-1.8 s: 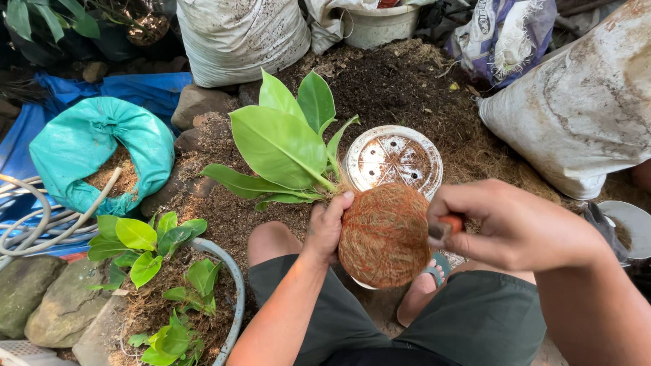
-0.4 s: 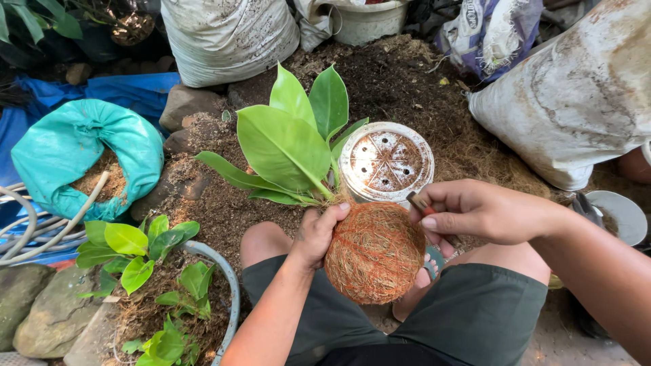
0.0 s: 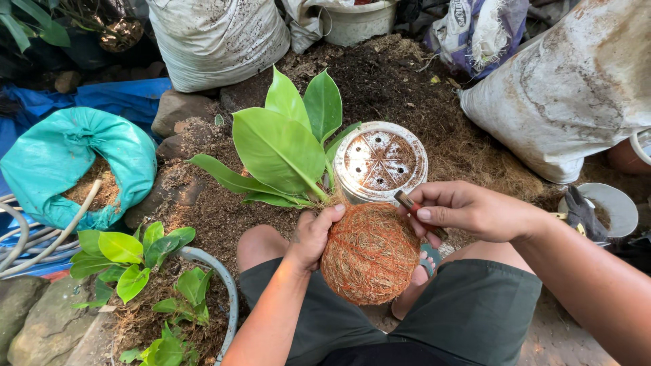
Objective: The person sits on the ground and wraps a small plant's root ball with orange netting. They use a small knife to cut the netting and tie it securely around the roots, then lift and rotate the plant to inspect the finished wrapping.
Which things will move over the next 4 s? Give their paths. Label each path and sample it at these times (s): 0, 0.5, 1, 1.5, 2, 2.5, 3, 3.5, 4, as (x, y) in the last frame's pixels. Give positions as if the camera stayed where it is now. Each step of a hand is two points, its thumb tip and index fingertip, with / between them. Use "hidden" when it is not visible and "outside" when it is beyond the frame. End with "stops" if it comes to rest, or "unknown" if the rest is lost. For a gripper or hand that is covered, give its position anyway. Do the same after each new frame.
leafy plant with coir-wrapped root ball: (366, 246) (362, 236) (371, 221) (369, 227) (376, 207) stops
stick spool of orange thread: (419, 213) (425, 217) (432, 226) (424, 235) (420, 231) (406, 227) (401, 228) stops
left hand: (338, 208)/(349, 201) (341, 197)/(346, 193) (369, 187)/(364, 182) (369, 197)/(363, 194) (370, 216)/(357, 196) (409, 252)/(408, 226) (408, 252)/(403, 226) (410, 252)/(405, 229) (409, 250)/(398, 225)
right hand: (419, 213)/(412, 226) (428, 212)/(413, 211) (441, 216)/(429, 215) (427, 226)/(422, 225) (425, 219)/(422, 221) (416, 224)/(409, 222) (413, 240)/(408, 241) (413, 242)/(407, 240) (416, 236)/(407, 230)

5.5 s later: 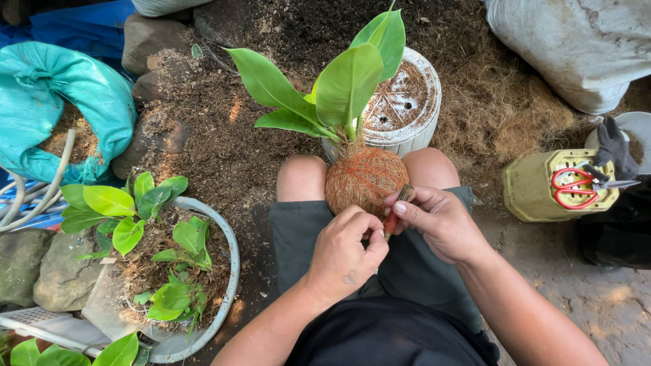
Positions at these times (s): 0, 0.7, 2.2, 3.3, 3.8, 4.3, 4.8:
stick spool of orange thread: (396, 212) (393, 218) (392, 212) (403, 209) (399, 203) (414, 206) (415, 210)
left hand: (381, 233)/(378, 230) (382, 230)/(383, 225) (384, 222)/(379, 222) (401, 217)/(398, 225) (407, 211)/(401, 210) (397, 220)/(400, 208) (403, 223)/(400, 219)
right hand: (402, 205)/(390, 202) (393, 209)/(392, 210) (393, 195)/(386, 201) (412, 215)/(406, 175) (411, 220)/(399, 195) (425, 211)/(416, 192) (422, 229)/(414, 204)

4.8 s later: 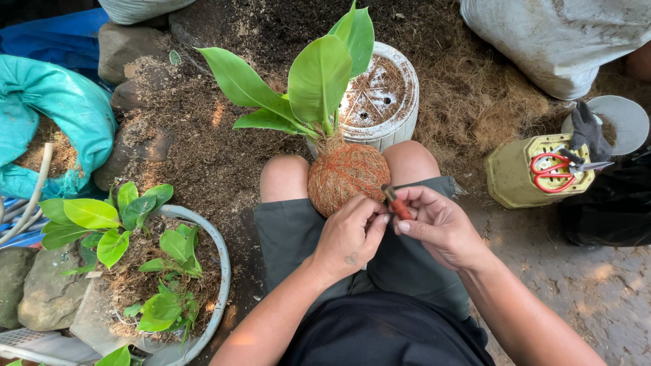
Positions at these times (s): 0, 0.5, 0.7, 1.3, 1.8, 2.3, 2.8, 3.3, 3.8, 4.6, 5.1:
stick spool of orange thread: (398, 205) (393, 202) (390, 207) (397, 208) (404, 206) (390, 204) (427, 195) (376, 205) (376, 198) (390, 202) (395, 203)
left hand: (386, 218)/(383, 214) (386, 218)/(384, 214) (384, 217)/(382, 212) (383, 222)/(382, 216) (385, 222)/(382, 219) (376, 225)/(378, 222) (366, 220)/(371, 211) (367, 196)/(368, 206) (369, 205)/(371, 203) (359, 203)/(360, 206) (357, 204)/(359, 208)
right hand: (405, 223)/(396, 199) (402, 215)/(393, 193) (397, 222)/(392, 196) (399, 221)/(395, 203) (402, 217)/(401, 202) (392, 213)/(390, 198) (422, 206)/(426, 188) (372, 216)/(376, 192) (384, 212)/(378, 188) (394, 201)/(383, 191) (399, 195)/(386, 190)

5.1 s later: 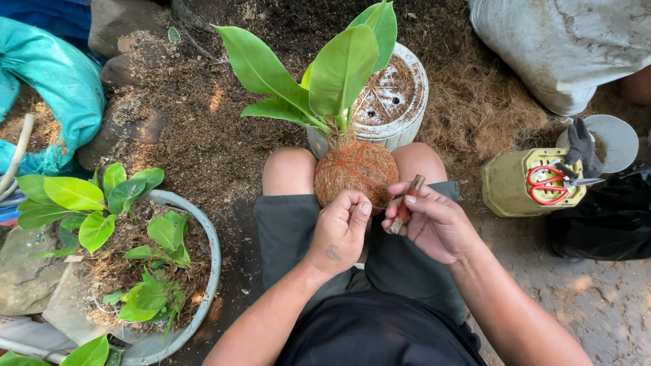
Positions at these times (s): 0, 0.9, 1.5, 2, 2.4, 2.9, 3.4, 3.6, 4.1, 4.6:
stick spool of orange thread: (406, 205) (412, 215) (400, 210) (406, 207) (399, 210) (415, 211) (363, 203) (347, 204) (348, 175) (348, 166)
left hand: (367, 204)/(368, 208) (369, 206)/(368, 211) (346, 206)/(350, 186) (348, 197)/(342, 183) (329, 202)/(323, 194) (314, 182)/(310, 174) (316, 176)/(312, 169) (310, 175)/(305, 169) (313, 211)/(318, 204) (316, 177)/(326, 166)
right hand: (410, 198)/(397, 192) (398, 217)/(389, 216) (380, 208)/(376, 203) (379, 201)/(376, 194) (376, 205)/(369, 202) (394, 204)/(386, 201) (341, 203)/(336, 203) (328, 206)/(323, 205) (326, 180)/(322, 181) (323, 171)/(317, 171)

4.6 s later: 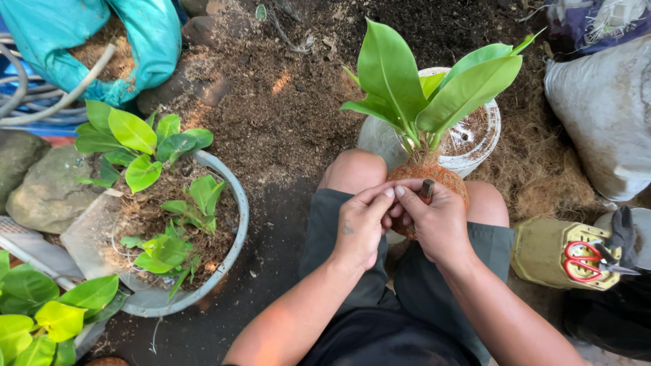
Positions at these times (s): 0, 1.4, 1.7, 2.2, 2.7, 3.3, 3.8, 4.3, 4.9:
stick spool of orange thread: (425, 191) (428, 208) (435, 207) (412, 224) (411, 232) (411, 235) (412, 236) (441, 224) (453, 265)
left hand: (390, 192)/(400, 184) (393, 196)/(399, 193) (391, 198)/(397, 198) (389, 199)/(399, 196) (391, 203)/(400, 202) (391, 203)/(399, 203) (389, 205)/(397, 205) (382, 198)/(390, 200) (368, 190)/(373, 196)
right hand: (398, 188)/(391, 186) (411, 194)/(413, 186) (418, 188)/(421, 184) (401, 208)/(402, 198) (408, 220)/(401, 201) (415, 223)/(401, 203) (421, 229)/(398, 205) (415, 215)/(415, 211) (465, 228)/(461, 244)

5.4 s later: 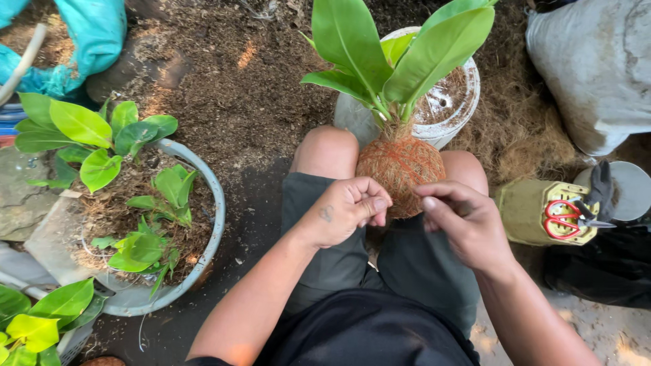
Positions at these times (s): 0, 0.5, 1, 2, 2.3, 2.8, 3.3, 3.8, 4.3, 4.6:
leafy plant with coir-wrapped root ball: (400, 166) (400, 166) (400, 166) (400, 166) (366, 162) (368, 168) (375, 166) (386, 159) (377, 153) (386, 157)
stick spool of orange thread: (435, 231) (432, 225) (429, 219) (397, 196) (388, 200) (400, 192) (422, 200) (418, 156) (438, 182) (437, 174)
left hand: (385, 202)/(387, 205) (387, 218)/(391, 222) (389, 199)/(394, 209) (360, 180)/(363, 191) (353, 176)/(357, 180) (373, 194)/(374, 196) (370, 192)/(372, 197) (377, 157)/(380, 162) (375, 182)/(370, 151) (399, 158)/(403, 143)
right hand: (428, 205)/(419, 193) (395, 223)/(381, 205) (402, 200)/(404, 200) (388, 175)/(387, 172) (384, 182)/(385, 174) (398, 175)/(400, 167) (406, 182)/(407, 179) (407, 138)/(410, 133) (416, 161)/(418, 158) (411, 157)/(414, 153)

